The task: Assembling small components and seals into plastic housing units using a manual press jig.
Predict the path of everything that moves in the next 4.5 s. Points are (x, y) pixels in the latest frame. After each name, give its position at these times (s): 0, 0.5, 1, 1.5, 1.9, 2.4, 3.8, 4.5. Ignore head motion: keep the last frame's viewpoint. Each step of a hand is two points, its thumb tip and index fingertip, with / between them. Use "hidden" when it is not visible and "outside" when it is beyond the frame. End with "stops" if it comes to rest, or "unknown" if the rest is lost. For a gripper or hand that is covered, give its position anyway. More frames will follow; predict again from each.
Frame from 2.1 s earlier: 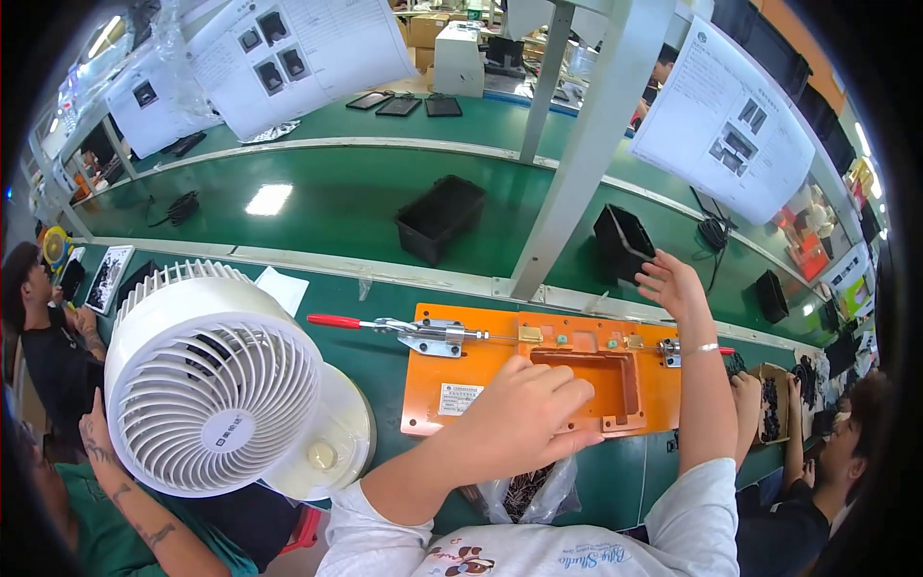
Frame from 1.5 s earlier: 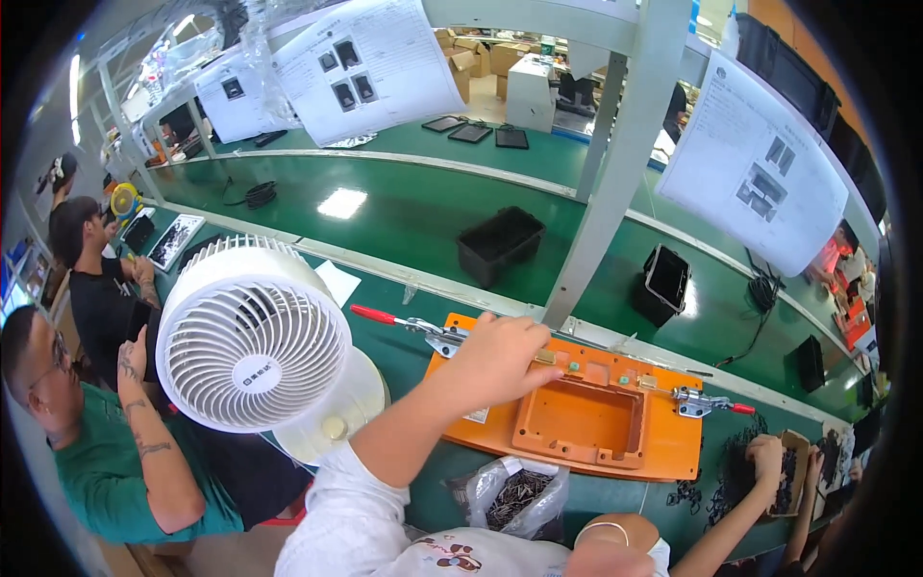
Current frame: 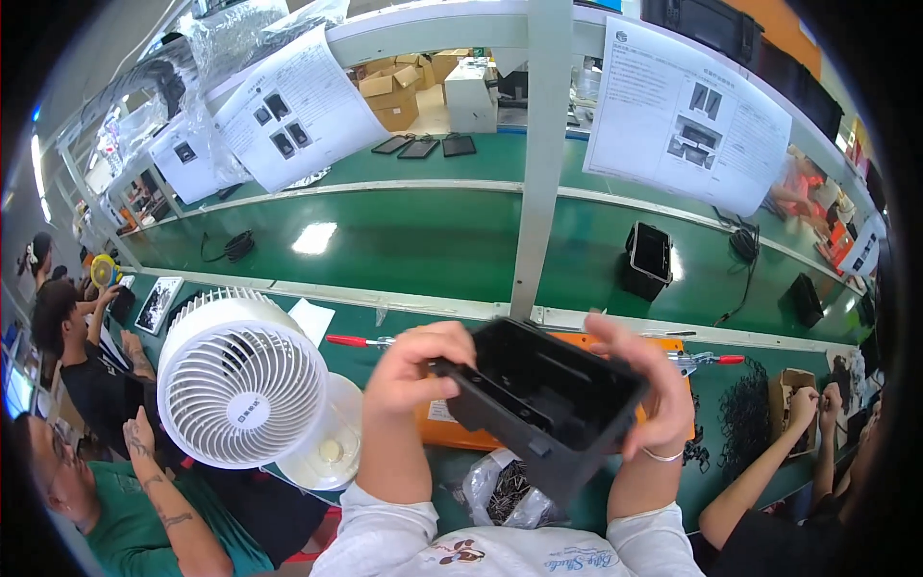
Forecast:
black plastic housing: (545, 401) (569, 369) (581, 379) (583, 380) (586, 379) (585, 377) (569, 393) (569, 393)
left hand: (462, 396)/(468, 371) (497, 327)/(510, 307) (475, 347)/(479, 326) (494, 373)/(496, 344) (488, 377)/(489, 344) (489, 380)/(488, 347) (516, 409)/(521, 372) (508, 416)/(509, 377)
right hand: (626, 449)/(620, 353) (594, 410)/(619, 391) (589, 424)/(603, 414) (581, 432)/(601, 418) (579, 433)/(605, 417) (577, 423)/(603, 414) (514, 504)/(514, 495) (508, 502)/(518, 491)

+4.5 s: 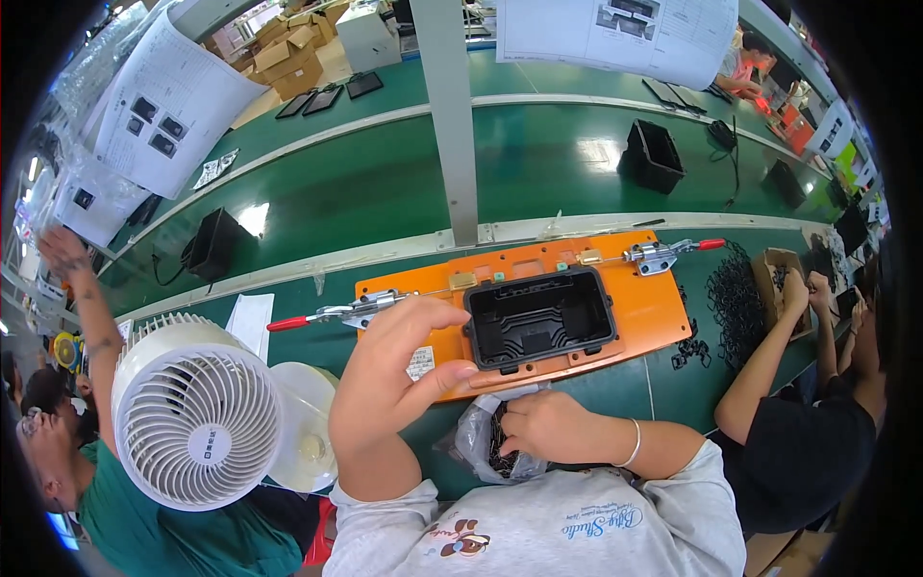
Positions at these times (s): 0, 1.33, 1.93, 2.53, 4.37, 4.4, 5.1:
small black latch clip: hidden hidden hidden hidden (697, 287) (697, 286) (687, 306)
left hand: (472, 371)/(460, 325) (443, 290)/(436, 289) (430, 368)/(433, 358) (452, 286)/(452, 285) (465, 306)/(460, 306) stops
right hand: (507, 450)/(515, 435) (621, 256)/(624, 239) (676, 307)/(676, 295) (687, 308)/(688, 305) (702, 279)/(697, 277) (702, 279)/(698, 277) (681, 309)/(691, 305)

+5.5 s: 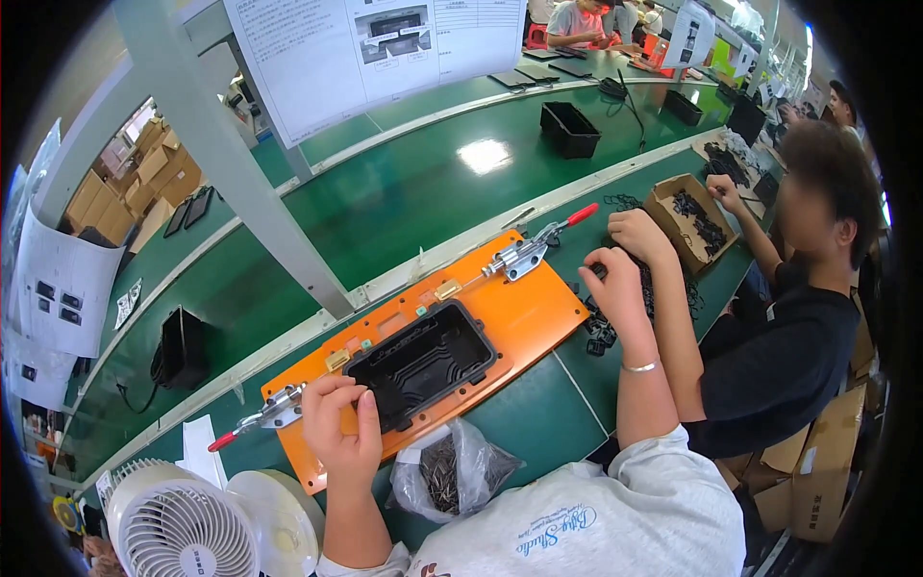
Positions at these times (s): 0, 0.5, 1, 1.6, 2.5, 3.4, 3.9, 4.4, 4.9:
small black latch clip: hidden hidden (424, 394) (359, 384) (295, 375) (326, 367) (354, 346) stops
small black latch clip: (596, 271) (601, 271) (464, 370) (417, 366) (462, 280) (441, 288) (433, 298) stops
left hand: (363, 393)/(356, 393) (362, 394)/(356, 394) (433, 414)/(418, 398) (374, 390)/(357, 383) (322, 373)/(304, 369) (340, 361)/(332, 353) (355, 339)/(348, 337) (358, 338)/(353, 325) (402, 312)/(377, 290)
right hand: (581, 275)/(590, 268) (584, 283)/(594, 270) (444, 410)/(442, 373) (432, 398)/(395, 360) (453, 275)/(447, 277) (441, 295)/(434, 281) (445, 321)/(434, 294) (454, 306)/(446, 275) (603, 198)/(602, 209)

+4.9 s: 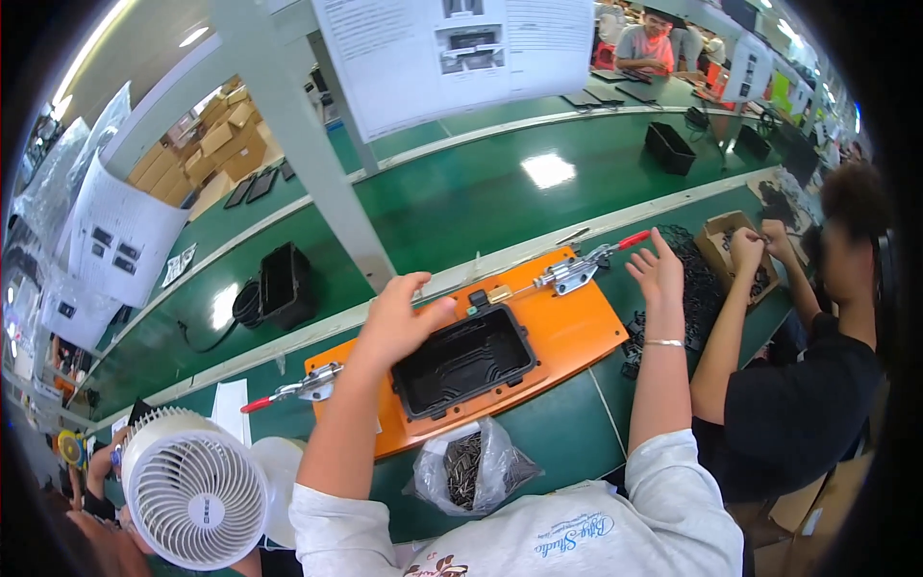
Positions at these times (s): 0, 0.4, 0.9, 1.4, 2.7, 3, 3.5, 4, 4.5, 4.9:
red-handled toggle clamp lever: (255, 405) (255, 405) (255, 405) (255, 405) (238, 405) (235, 390) (323, 354) (242, 377) (339, 353) (288, 357)
red-handled toggle clamp lever: (633, 239) (632, 219) (623, 221) (593, 211) (624, 238) stops
left hand: (450, 311)/(429, 288) (484, 331)/(457, 299) (483, 325)/(457, 300) (483, 325)/(459, 303) (249, 389)/(245, 393) (212, 373)/(222, 378) (331, 332)/(329, 355) (229, 348)/(247, 374) (348, 330)/(346, 357) (297, 331)/(307, 352)
right hand: (651, 226)/(650, 237) (646, 182)/(636, 200) (632, 179)/(634, 204) (573, 186)/(585, 213) (410, 339)/(406, 321) (409, 339)/(413, 322) (411, 340)/(415, 320) (406, 340)/(416, 322) (410, 336)/(417, 321) (410, 333)/(423, 318)

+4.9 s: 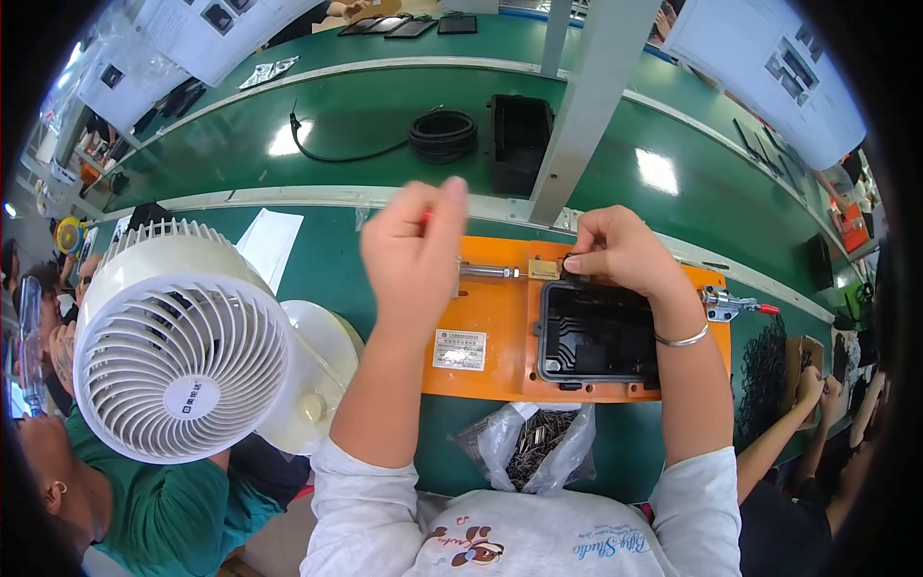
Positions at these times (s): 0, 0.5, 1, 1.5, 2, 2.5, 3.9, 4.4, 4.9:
black plastic housing: (598, 335) (598, 335) (598, 335) (598, 335) (598, 335) (598, 335) (624, 343) (630, 347) (715, 195)
red-handled toggle clamp lever: (427, 219) (314, 233) (316, 230) (359, 219) (455, 231) (482, 240) (319, 226) (319, 226) (330, 253)
small black latch clip: (571, 267) (569, 268) (568, 265) (564, 264) (565, 266) (570, 266) (631, 288) (622, 273) hidden
left hand: (463, 192)/(456, 226) (271, 196)/(306, 205) (271, 190)/(301, 215) (358, 176)/(366, 204) (486, 220)/(474, 237) (498, 224)/(485, 242) (601, 382)/(553, 390) (587, 360)/(551, 367) (318, 209)/(311, 203)
right hand: (567, 267)/(592, 260) (567, 264)/(591, 258) (563, 272)/(575, 258) (555, 263)/(568, 257) (557, 261)/(570, 258) (562, 262)/(575, 258) (695, 324)/(694, 314) (710, 323)/(707, 309) (740, 212)/(736, 218)

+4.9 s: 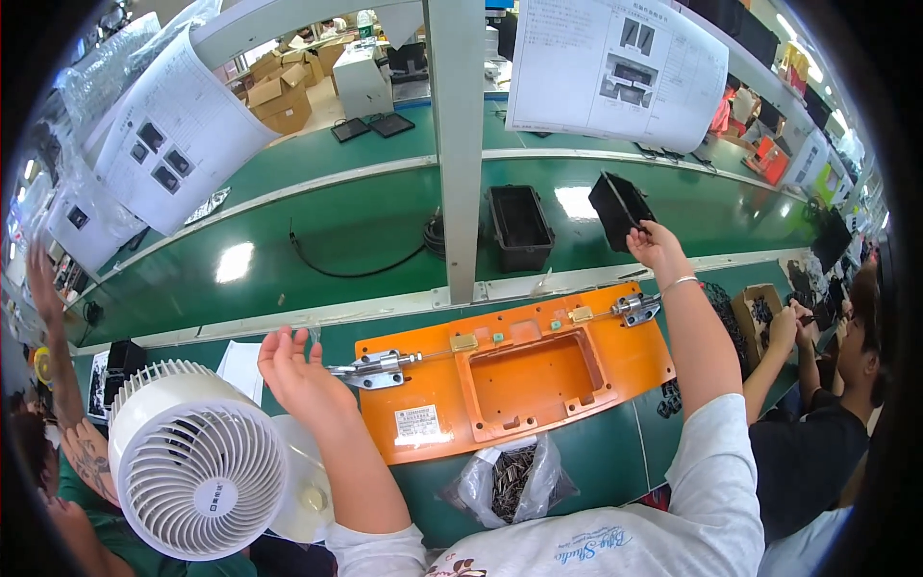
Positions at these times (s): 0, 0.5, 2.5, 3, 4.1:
black plastic housing: (519, 226) (527, 223) (533, 363) stops
red-handled toggle clamp lever: (296, 371) (280, 381) stops
small black latch clip: hidden hidden hidden (683, 376) (523, 404)
left hand: (278, 338)/(272, 333) (302, 333)/(290, 324) (506, 426)/(484, 327) (499, 416)/(475, 324) (518, 397)/(519, 387)
right hand: (640, 217)/(639, 223) (544, 258)/(544, 240) (660, 396)/(685, 376) (681, 377)/(687, 372) (552, 377)/(540, 357)

